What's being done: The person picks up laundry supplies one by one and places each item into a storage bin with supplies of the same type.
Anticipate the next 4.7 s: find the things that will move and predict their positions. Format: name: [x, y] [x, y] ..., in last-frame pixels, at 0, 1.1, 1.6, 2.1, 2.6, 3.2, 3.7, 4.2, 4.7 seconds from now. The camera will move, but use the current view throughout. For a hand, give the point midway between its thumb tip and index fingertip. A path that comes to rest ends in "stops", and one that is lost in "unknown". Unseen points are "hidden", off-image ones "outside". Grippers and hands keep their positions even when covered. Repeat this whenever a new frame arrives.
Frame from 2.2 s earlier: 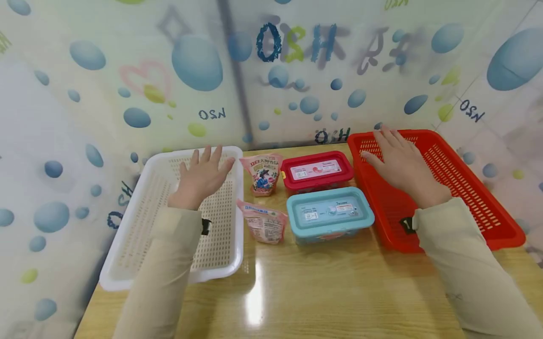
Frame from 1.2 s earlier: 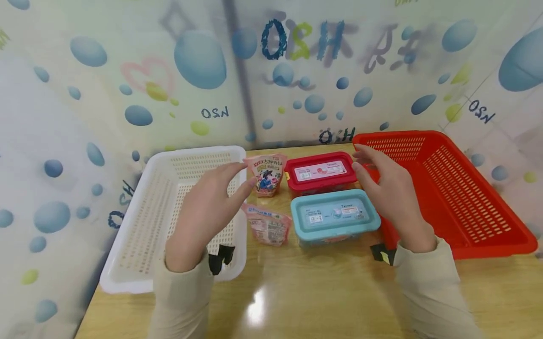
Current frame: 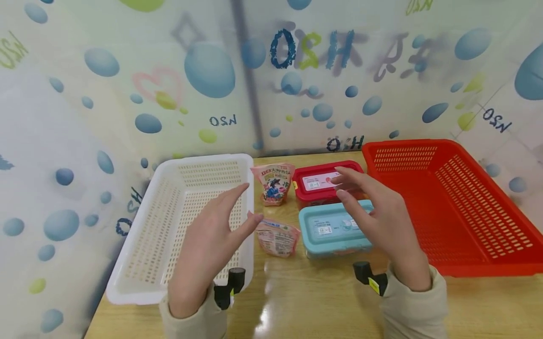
right hand: [334, 183] [303, 195] [299, 198] [294, 207] [287, 214] [285, 224] [285, 223] [288, 226] [289, 228]

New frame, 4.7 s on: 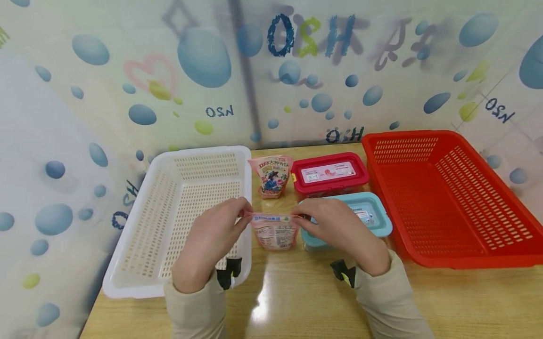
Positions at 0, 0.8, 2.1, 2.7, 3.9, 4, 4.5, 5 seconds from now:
pink detergent pouch with text label: [275, 232] [275, 227] [273, 220] [272, 210] [269, 198] [269, 198] [266, 194] [260, 188]
left hand: [246, 217] [246, 213] [244, 204] [241, 192] [232, 177] [231, 177] [228, 175] [221, 172]
right hand: [287, 222] [288, 217] [288, 206] [287, 192] [282, 177] [281, 177] [281, 173] [276, 170]

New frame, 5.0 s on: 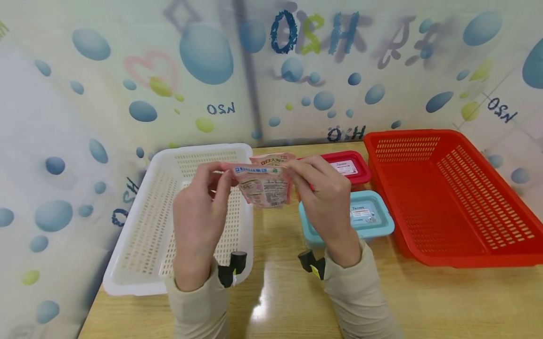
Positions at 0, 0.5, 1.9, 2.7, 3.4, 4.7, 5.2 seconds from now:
pink detergent pouch with text label: [263, 186] [252, 181] [224, 181] [216, 186] [216, 185] [217, 188] [218, 190]
left hand: [224, 169] [212, 168] [186, 167] [181, 171] [187, 171] [191, 178] [194, 180]
right hand: [279, 168] [268, 169] [245, 176] [234, 182] [235, 184] [231, 190] [229, 193]

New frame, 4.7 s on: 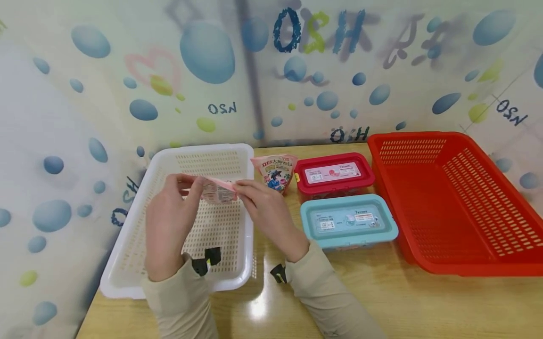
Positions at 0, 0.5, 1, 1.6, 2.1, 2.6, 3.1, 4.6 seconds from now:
right hand: [231, 192] [230, 195] [229, 196] [229, 194] [229, 190] [229, 190] [231, 185] [218, 194]

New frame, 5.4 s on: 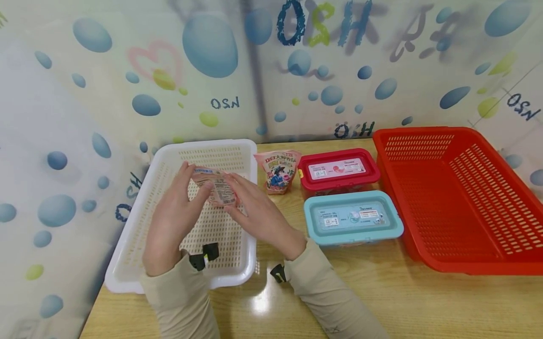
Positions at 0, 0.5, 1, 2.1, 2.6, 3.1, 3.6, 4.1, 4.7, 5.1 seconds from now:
pink detergent pouch with text label: [216, 186] [216, 187] [202, 181] stops
left hand: [197, 173] [199, 174] [199, 173] [239, 174] [244, 175] [246, 179] [247, 178] [250, 181] [252, 183] [253, 185]
right hand: [220, 191] [222, 189] [223, 189] [253, 167] [267, 164] [270, 168] [276, 168] [277, 167] [277, 170] [280, 170]

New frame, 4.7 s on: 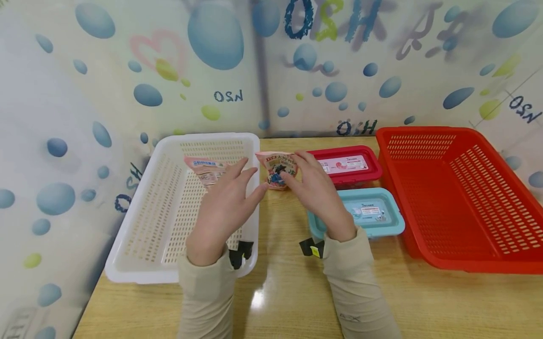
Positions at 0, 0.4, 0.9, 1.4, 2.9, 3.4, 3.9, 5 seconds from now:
pink detergent pouch with cartoon picture: [278, 170] [278, 171] [279, 173] [279, 180] [283, 188] [284, 190] [284, 192] [284, 202]
left hand: [256, 177] [257, 179] [258, 180] [260, 181] [264, 182] [262, 191] [258, 183] [256, 190]
right hand: [282, 165] [284, 165] [286, 166] [287, 170] [291, 173] stops

